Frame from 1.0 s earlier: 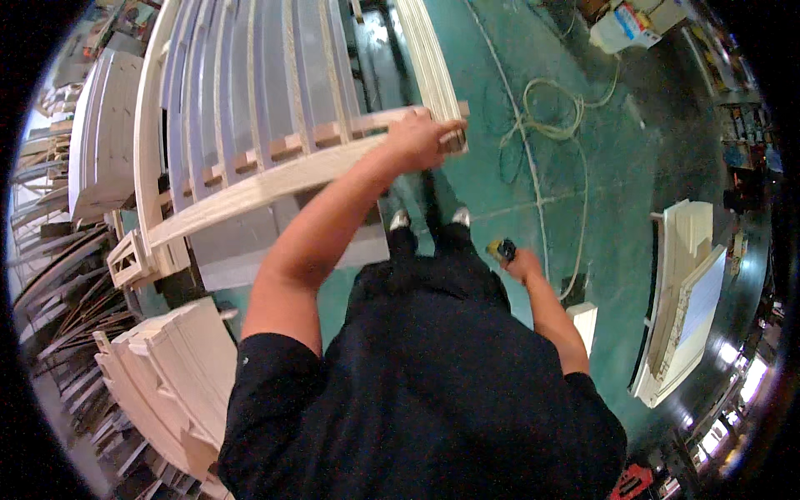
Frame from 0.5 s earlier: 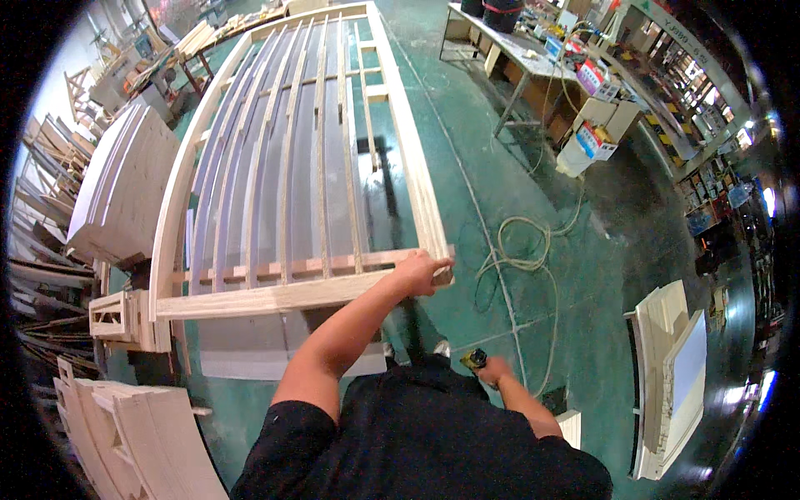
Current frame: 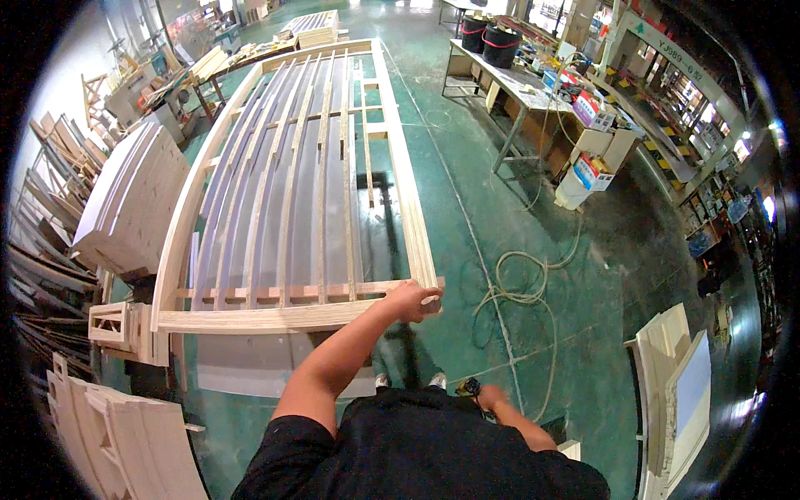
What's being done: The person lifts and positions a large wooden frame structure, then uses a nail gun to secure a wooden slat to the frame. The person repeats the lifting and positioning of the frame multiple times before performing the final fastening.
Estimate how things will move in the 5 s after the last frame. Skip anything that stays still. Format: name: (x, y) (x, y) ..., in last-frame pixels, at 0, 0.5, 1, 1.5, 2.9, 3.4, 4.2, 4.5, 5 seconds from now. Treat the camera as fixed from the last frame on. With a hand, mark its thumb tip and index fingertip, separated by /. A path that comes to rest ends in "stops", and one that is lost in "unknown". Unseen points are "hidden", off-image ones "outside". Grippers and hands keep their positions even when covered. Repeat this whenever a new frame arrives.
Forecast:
yellow and black nail gun: (469, 389) (471, 401) (471, 386) (479, 427) (467, 400) (475, 387) (476, 337) (467, 329) (450, 327)
large wooden frame: (304, 175) (345, 151) (396, 154) (290, 200) (298, 190) (306, 221) (277, 194) (290, 220) (296, 239)
left hand: (427, 313)/(438, 294) (454, 316)/(464, 299) (396, 261)/(405, 262) (399, 308)/(414, 294) (418, 327)/(434, 295) (389, 307)/(435, 274) (412, 315)/(447, 289) (412, 310)/(446, 285) (410, 304)/(445, 283)
right hand: (474, 399)/(479, 397) (469, 409)/(471, 411) (471, 401)/(473, 398) (476, 427)/(479, 429) (464, 410)/(465, 408) (467, 398)/(470, 396) (467, 350)/(470, 341) (456, 345)/(459, 333) (435, 342)/(442, 328)

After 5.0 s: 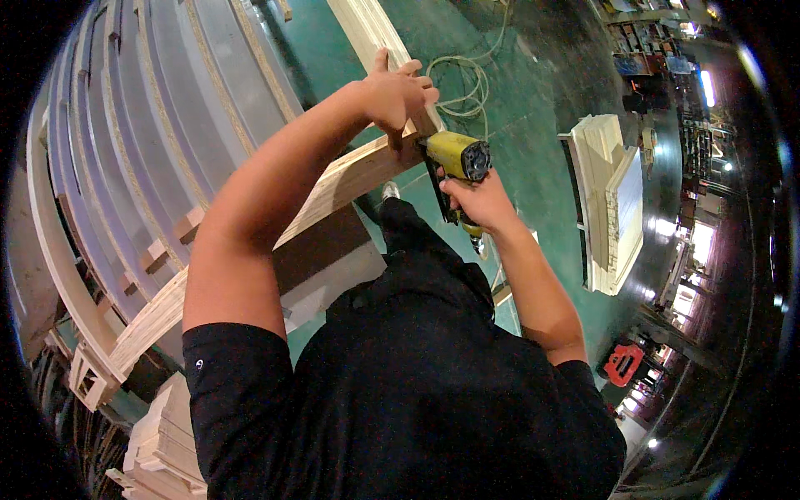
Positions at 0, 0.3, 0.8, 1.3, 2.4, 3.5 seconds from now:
yellow and black nail gun: (455, 162) (457, 160) (460, 161) (458, 182) hidden (336, 329)
large wooden frame: (188, 125) (192, 133) (192, 139) (189, 127) (113, 207) (109, 179)
left hand: (386, 140)/(427, 103) (391, 144)/(427, 98) (389, 133)/(428, 99) (382, 138)/(434, 94) (255, 337)/(254, 331) (139, 349)/(118, 328)
right hand: (442, 186)/(442, 165) (444, 181)/(446, 165) (445, 182)/(445, 168) (448, 206)/(455, 188) (393, 338)/(397, 338) (335, 338)/(340, 335)

